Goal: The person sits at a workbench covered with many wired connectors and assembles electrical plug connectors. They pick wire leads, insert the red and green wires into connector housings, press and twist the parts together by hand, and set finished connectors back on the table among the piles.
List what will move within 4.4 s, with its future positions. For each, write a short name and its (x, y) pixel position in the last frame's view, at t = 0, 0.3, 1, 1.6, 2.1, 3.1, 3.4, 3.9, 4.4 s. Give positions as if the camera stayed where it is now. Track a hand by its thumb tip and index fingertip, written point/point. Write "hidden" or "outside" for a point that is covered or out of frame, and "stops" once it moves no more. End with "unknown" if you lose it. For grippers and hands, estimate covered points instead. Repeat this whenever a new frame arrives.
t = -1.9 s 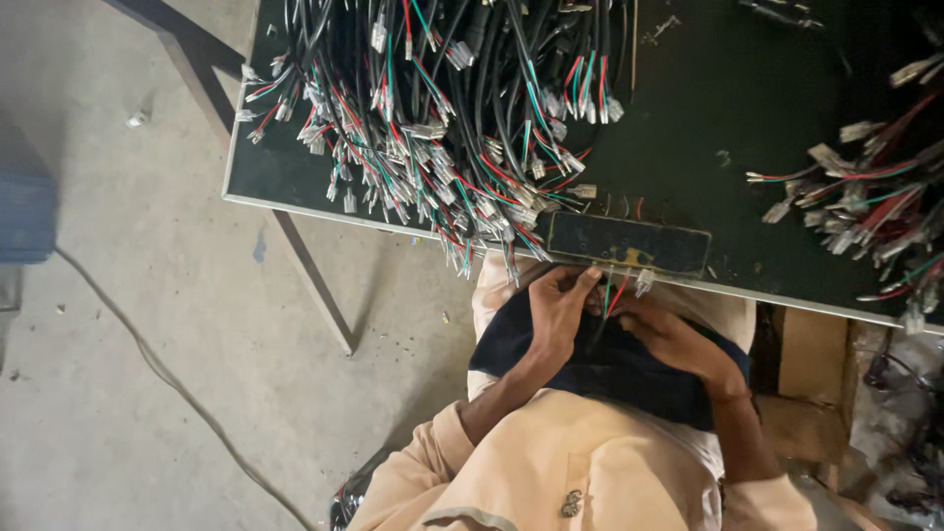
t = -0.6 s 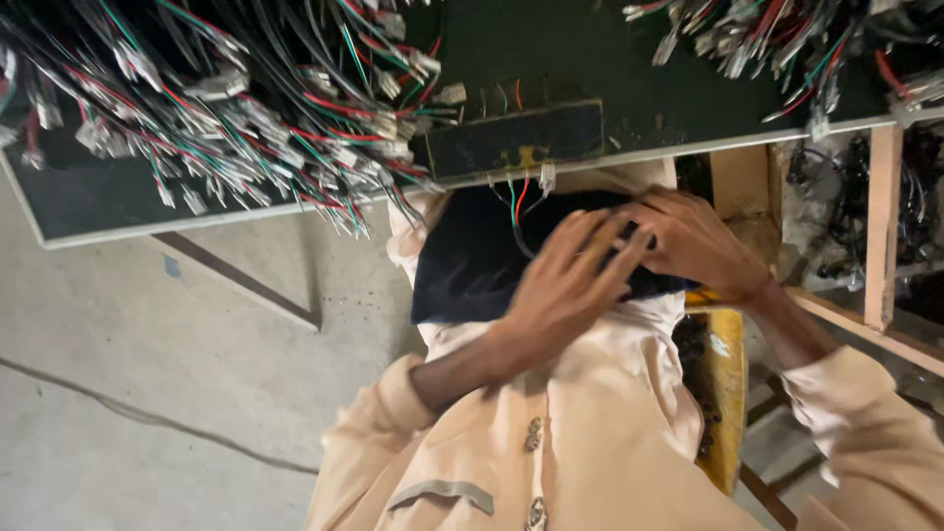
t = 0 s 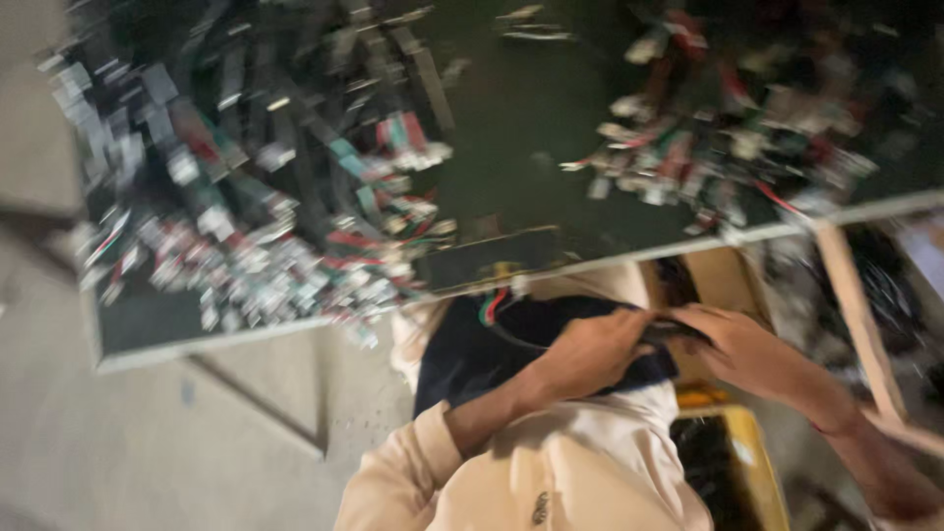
black ignition switch with wire lead: (646, 330) (642, 334) (601, 350) (587, 353) (549, 329) (492, 309) (486, 306) (496, 310) (486, 306)
keys on a ring: hidden hidden (631, 341) (717, 313) (843, 271) (541, 278) (539, 281) (535, 287) (548, 305)
left hand: (647, 355)/(647, 309) (655, 352)/(651, 318) (614, 353)/(595, 344) (604, 358)/(588, 349) (584, 332)/(556, 333) (527, 299)/(529, 272) (527, 285)/(534, 272) (527, 311)/(527, 276) (527, 285)/(517, 263)
right hand: (683, 346)/(661, 305) (660, 347)/(660, 320) (628, 363)/(648, 359) (623, 371)/(628, 361) (758, 301)/(758, 264) (547, 311)/(545, 273) (546, 309)/(539, 282) (547, 308)/(539, 281) (559, 312)/(550, 288)

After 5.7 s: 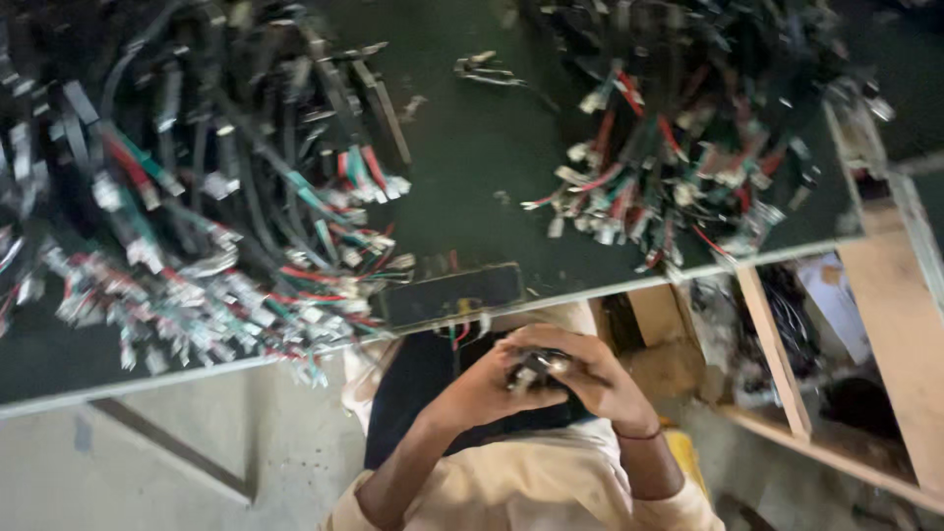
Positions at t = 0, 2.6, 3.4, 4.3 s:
black ignition switch with wire lead and keys: (494, 74) (474, 119) (420, 383) (464, 410)
left hand: (549, 387)/(546, 360) (480, 442)/(497, 404) (417, 360)/(427, 333) (469, 408)/(480, 401)
right hand: (544, 356)/(515, 330) (514, 128)/(522, 132) (507, 430)/(496, 406) (512, 400)/(515, 393)

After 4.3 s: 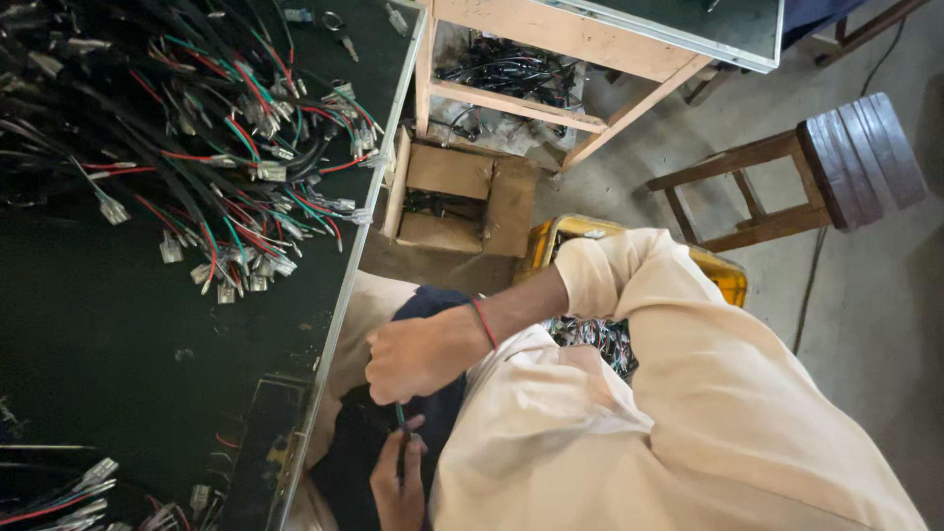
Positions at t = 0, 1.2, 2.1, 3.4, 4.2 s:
black ignition switch with wire lead and keys: (403, 450) (365, 454) (357, 459) (373, 459) (342, 468)
left hand: (411, 435)/(413, 418) (359, 459)/(358, 453) (337, 448)/(350, 437) (329, 457)/(338, 441) (358, 499)/(335, 478)
right hand: (408, 407)/(405, 399) (350, 409)/(351, 409) (323, 427)/(303, 416) (335, 413)/(331, 422) (318, 433)/(326, 441)

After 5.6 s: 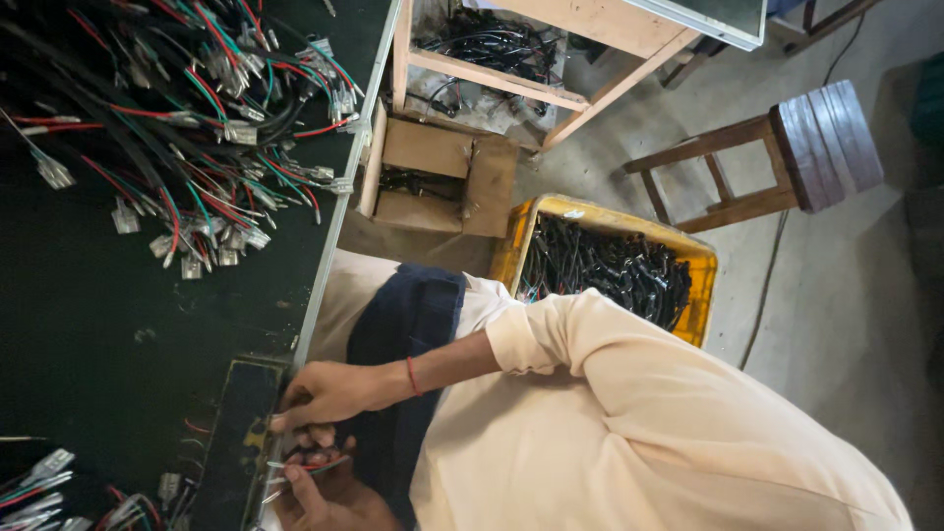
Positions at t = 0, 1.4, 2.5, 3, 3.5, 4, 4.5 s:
black ignition switch with wire lead and keys: (322, 457) (347, 411) (340, 428) (341, 429) (340, 431) (351, 422) (342, 428)
left hand: (295, 465)/(302, 453) (299, 399)/(306, 395) (280, 440)/(279, 431) (284, 430)/(290, 424) (285, 427)/(288, 432) (297, 421)/(303, 429) (280, 424)/(281, 435)
right hand: (275, 429)/(286, 436) (290, 380)/(302, 391) (284, 415)/(295, 415) (279, 418)/(281, 419) (277, 418)/(281, 419) (296, 406)/(301, 407) (295, 408)/(299, 408)

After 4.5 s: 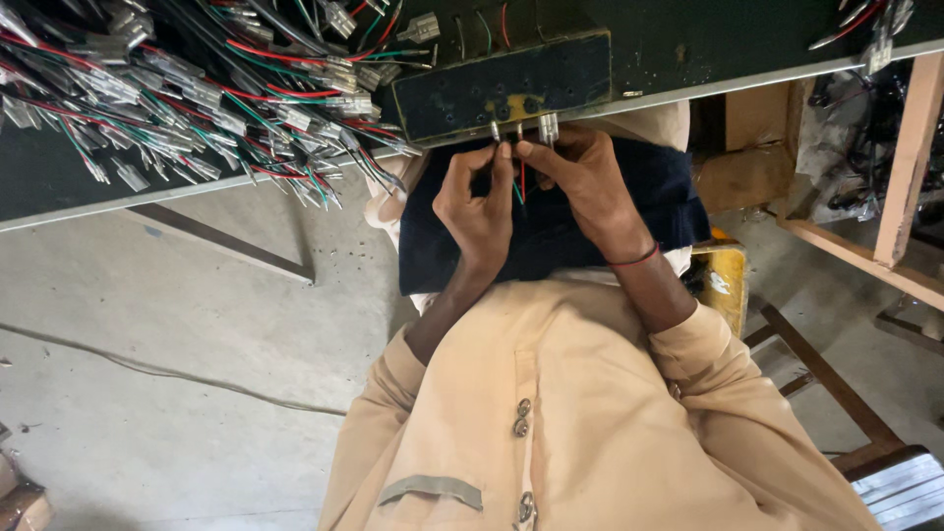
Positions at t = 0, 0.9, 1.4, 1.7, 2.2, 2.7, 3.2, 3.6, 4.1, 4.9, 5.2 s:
black ignition switch with wire lead and keys: (524, 209) (517, 212) (518, 214) (507, 205) (562, 178) (609, 197) (579, 215) (567, 215) (615, 223) (635, 208) (648, 210)
left hand: (506, 144)/(495, 151) (482, 163)/(477, 165) (485, 152)/(483, 159) (473, 160)/(469, 164) (473, 211)/(445, 165) (598, 214)/(618, 140) (599, 221)/(574, 210) (584, 219)/(569, 210) (628, 236)/(621, 216) (643, 216)/(629, 201) (648, 222)/(633, 206)
right hand: (523, 149)/(519, 150) (511, 154)/(507, 149) (516, 154)/(508, 151) (530, 181)/(495, 144) (553, 198)/(552, 151) (605, 231)/(602, 199) (617, 220)/(624, 205) (601, 224)/(607, 210) (653, 232)/(656, 219) (655, 213)/(683, 212) (674, 223)/(670, 180)

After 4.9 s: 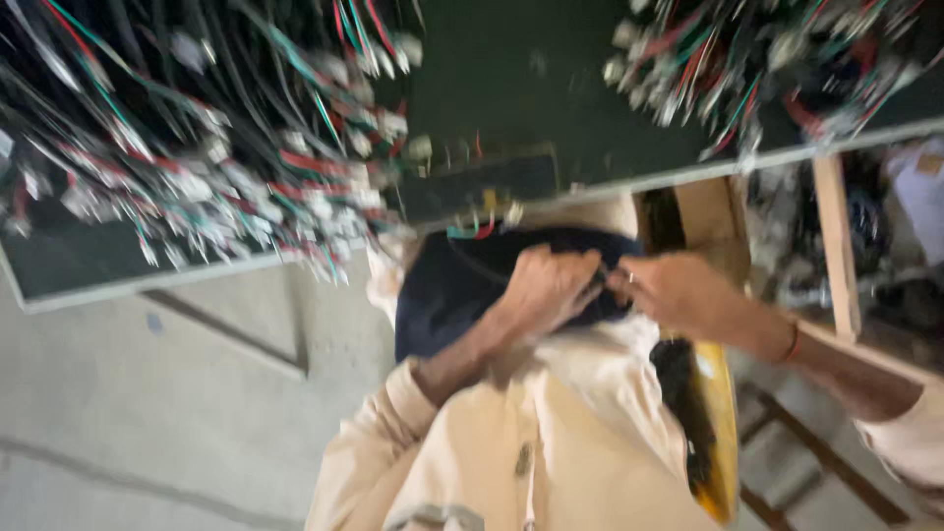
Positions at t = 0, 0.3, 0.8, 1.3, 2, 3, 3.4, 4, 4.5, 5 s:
black ignition switch with wire lead and keys: (593, 285) (601, 284) (591, 316) (586, 318) (570, 315) (602, 313) (598, 301) (610, 298) (625, 297) (623, 292)
left hand: (601, 292)/(587, 278) (605, 295)/(590, 282) (598, 325)/(587, 310) (592, 327)/(581, 313) (570, 324)/(569, 306) (602, 315)/(593, 302) (606, 309)/(592, 295) (585, 312)/(592, 264) (504, 233)/(494, 231) (509, 224)/(499, 223)
right hand: (610, 287)/(635, 288) (620, 291)/(615, 258) (501, 213)/(494, 229) (505, 220)/(502, 242) (504, 201)/(498, 227) (630, 319)/(641, 303) (630, 306)/(631, 291) (656, 305)/(661, 291) (665, 301)/(676, 290) (659, 293)/(669, 279)

